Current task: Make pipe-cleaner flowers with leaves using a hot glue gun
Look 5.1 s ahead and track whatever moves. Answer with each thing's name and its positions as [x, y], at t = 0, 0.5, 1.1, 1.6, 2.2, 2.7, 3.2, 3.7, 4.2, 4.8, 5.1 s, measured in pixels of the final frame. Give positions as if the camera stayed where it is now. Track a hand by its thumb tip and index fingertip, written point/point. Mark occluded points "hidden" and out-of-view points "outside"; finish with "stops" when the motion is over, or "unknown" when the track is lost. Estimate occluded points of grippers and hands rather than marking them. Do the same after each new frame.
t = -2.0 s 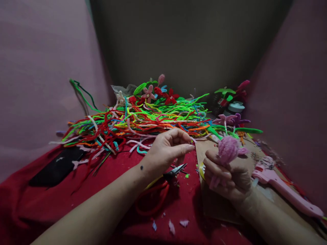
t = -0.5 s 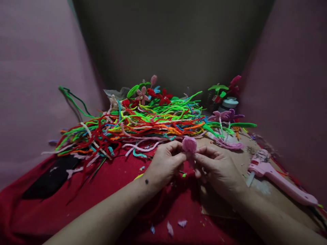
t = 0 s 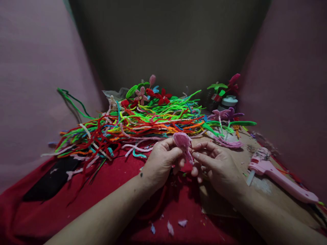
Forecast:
pink pipe-cleaner petal cluster: [184, 144] [184, 145] [184, 145] [185, 145] [184, 145] [185, 146] [190, 147] [190, 148] [193, 149] [187, 151] [187, 153]
left hand: [186, 151]/[190, 148] [184, 152]/[188, 149] [185, 151]/[187, 150] [186, 152]/[187, 152] [184, 152]/[186, 151] [185, 152]/[185, 151] [189, 153]/[191, 153] [192, 152]/[188, 157] [191, 155]/[188, 158] [187, 158]/[187, 154] [188, 156]/[188, 156]
right hand: [191, 151]/[193, 150] [197, 147]/[191, 154] [196, 149]/[190, 153] [197, 151]/[192, 155] [194, 150]/[189, 156] [195, 154]/[191, 151] [192, 152]/[193, 153] [191, 153]/[193, 156] [190, 157]/[189, 155] [186, 160]/[193, 162] [185, 161]/[190, 160]

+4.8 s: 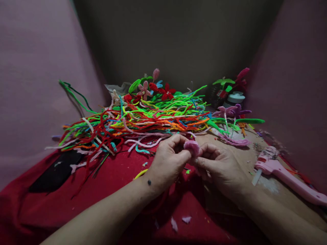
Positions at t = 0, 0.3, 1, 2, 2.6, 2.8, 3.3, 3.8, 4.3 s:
pink pipe-cleaner petal cluster: [192, 148] [193, 150] [196, 152] [196, 153] [197, 145] [196, 144] [182, 138] hidden hidden
left hand: [192, 154]/[193, 151] [194, 153]/[194, 152] [191, 151]/[199, 149] [192, 150]/[195, 153] [198, 148]/[194, 149] [199, 149]/[195, 154] [185, 141]/[181, 145] [216, 140]/[218, 142] [237, 140]/[234, 142]
right hand: [191, 157]/[198, 158] [191, 157]/[196, 157] [192, 158]/[196, 162] [194, 160]/[197, 164] [195, 153]/[199, 157] [194, 153]/[198, 158] [201, 148]/[200, 152] [234, 179]/[228, 194] [251, 159]/[239, 157]

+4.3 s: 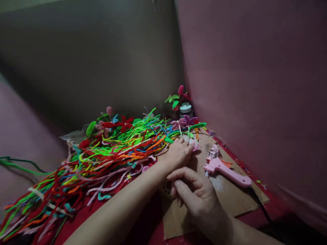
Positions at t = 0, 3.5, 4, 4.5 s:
pink hot glue gun: [222, 168] [149, 171] stops
left hand: [190, 151]/[190, 152] [127, 178]/[124, 186] stops
right hand: [174, 182]/[166, 183] [148, 181]/[155, 192] [145, 182]/[152, 192] [147, 182]/[151, 189]

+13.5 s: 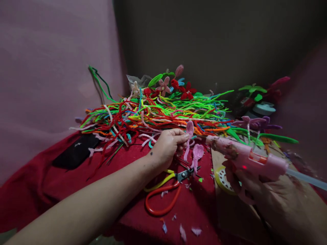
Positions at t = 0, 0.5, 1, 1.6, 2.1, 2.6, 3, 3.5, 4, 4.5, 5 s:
pink pipe-cleaner petal: [190, 130] [191, 131] [191, 131] [193, 132] [198, 136] [202, 140] [203, 142] stops
pink pipe-cleaner petal: hidden [255, 160] [255, 160] [271, 148] [231, 146] [215, 143] [213, 143] stops
pink hot glue gun: [249, 161] [307, 181] [292, 182] [309, 194] stops
left hand: [192, 137]/[188, 141] [193, 137]/[189, 140] [194, 137]/[188, 141] [198, 138]/[191, 143] [201, 142]/[194, 149] [207, 147]/[199, 154] [205, 149]/[199, 156] stops
right hand: [228, 169]/[220, 146] [300, 189]/[295, 177] [297, 187]/[292, 172] [283, 158]/[269, 152] [232, 149]/[235, 134] [214, 145]/[217, 149] [214, 146]/[217, 149] [214, 147]/[216, 149] [213, 148]/[214, 149] [213, 148]/[214, 150] [211, 147]/[213, 151]

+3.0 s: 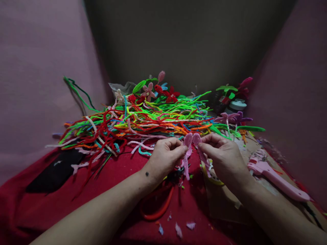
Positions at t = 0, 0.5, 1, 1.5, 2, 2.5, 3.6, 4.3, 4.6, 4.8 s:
pink pipe-cleaner petal: [197, 141] [196, 142] [196, 141] [196, 142] [196, 141] [195, 140] [195, 140] [193, 145] [192, 148] [192, 148]
left hand: [190, 148]/[185, 155] [189, 149]/[185, 155] [188, 149]/[185, 155] [188, 148]/[186, 155] [189, 149]/[187, 155] [190, 147]/[187, 154] [192, 148]/[189, 152] [189, 144]/[188, 145] [188, 144]/[189, 145] [188, 146]/[192, 142]
right hand: [197, 144]/[200, 146] [197, 144]/[199, 146] [197, 145]/[198, 146] [196, 146]/[198, 147] [194, 146]/[197, 148] [192, 144]/[193, 146] [192, 147]/[196, 162] [192, 152]/[195, 165] [192, 154]/[187, 158] [194, 155]/[188, 159]

